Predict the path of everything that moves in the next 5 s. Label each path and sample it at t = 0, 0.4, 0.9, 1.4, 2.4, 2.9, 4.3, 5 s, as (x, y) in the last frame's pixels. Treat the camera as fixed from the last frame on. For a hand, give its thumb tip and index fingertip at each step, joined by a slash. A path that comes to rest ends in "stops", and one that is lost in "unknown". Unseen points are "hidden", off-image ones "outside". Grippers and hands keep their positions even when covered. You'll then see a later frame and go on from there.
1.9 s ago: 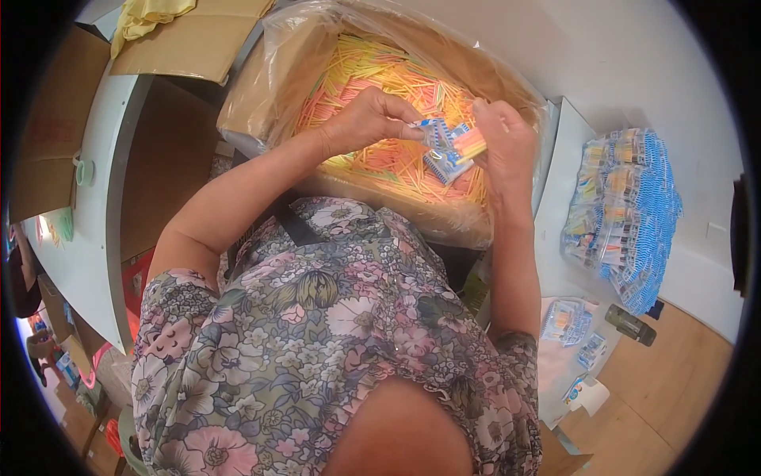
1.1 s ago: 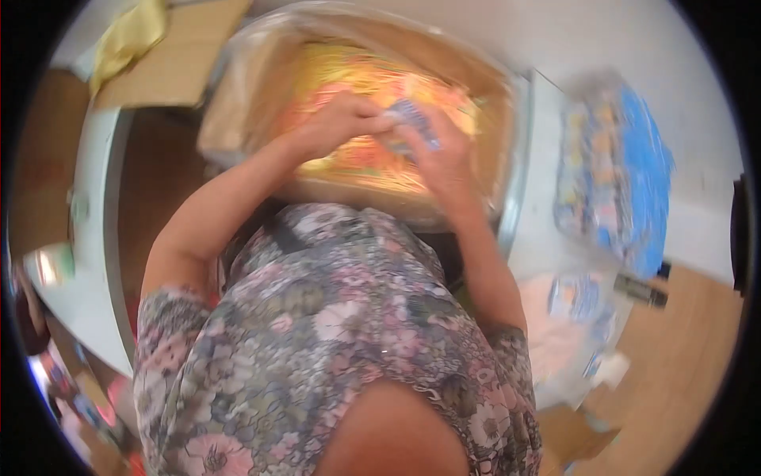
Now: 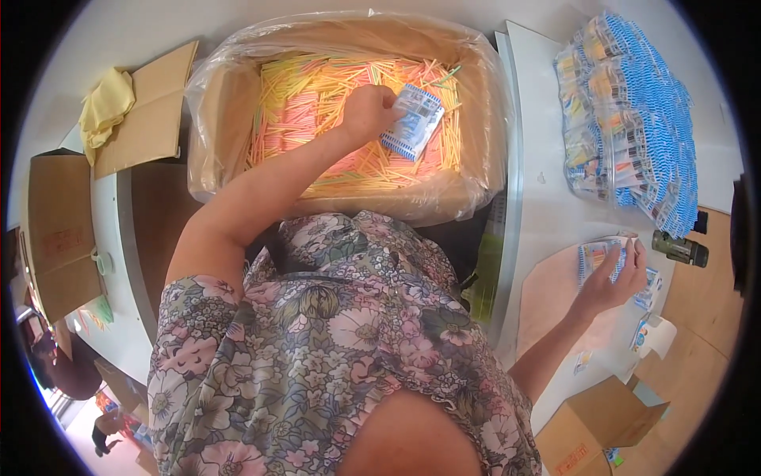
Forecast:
blue and clear plastic packet: (416, 115) (390, 87) (281, 79) (306, 110) (345, 135) (343, 120) (356, 151) (345, 111)
bunch of pink sticks: hidden hidden hidden hidden hidden (425, 127) (357, 106) (330, 82)
left hand: (404, 118)/(392, 106) (394, 77)/(399, 80) (288, 83)/(297, 80) (311, 109)/(316, 109) (349, 135)/(353, 135) (342, 118)/(348, 120) (353, 148)/(359, 145) (340, 112)/(345, 107)
right hand: (620, 246)/(633, 241) (424, 87)/(432, 75) (346, 131)/(345, 127) (337, 114)/(327, 106) (373, 93)/(382, 99) (409, 89)/(416, 101) (350, 111)/(354, 107) (388, 83)/(385, 87)

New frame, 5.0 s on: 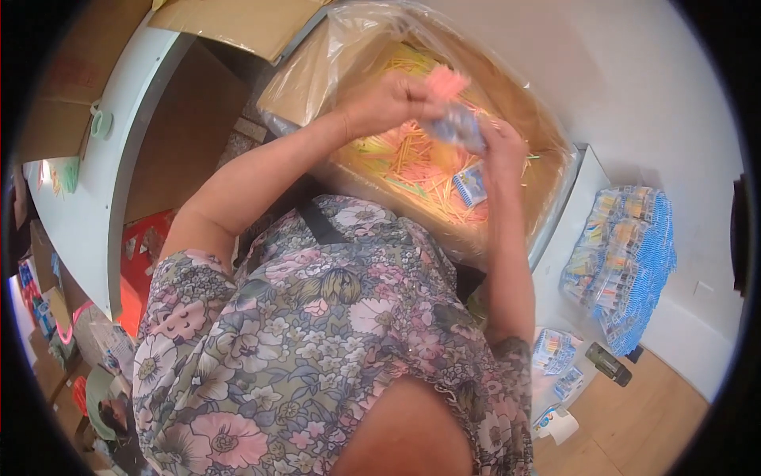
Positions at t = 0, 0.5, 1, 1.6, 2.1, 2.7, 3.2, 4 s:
blue and clear plastic packet: (457, 126) (448, 88) (447, 142) (451, 139) (453, 122) (550, 343) (535, 341) (533, 342)
bunch of pink sticks: (444, 84) (427, 52) (475, 130) (483, 155) (455, 127) (546, 343) (534, 336) (531, 339)
left hand: (435, 115)/(440, 114) (430, 79)/(435, 79) (440, 132)/(442, 133) (436, 136)/(444, 131) (438, 117)/(442, 122) (513, 306)/(523, 301) (530, 336)/(562, 322) (529, 336)/(560, 326)
right hand: (484, 118)/(477, 118) (446, 94)/(443, 98) (477, 108)/(482, 118) (490, 124)/(493, 139) (472, 107)/(482, 108) (556, 347)/(563, 344) (559, 360)/(559, 355) (548, 364)/(538, 358)

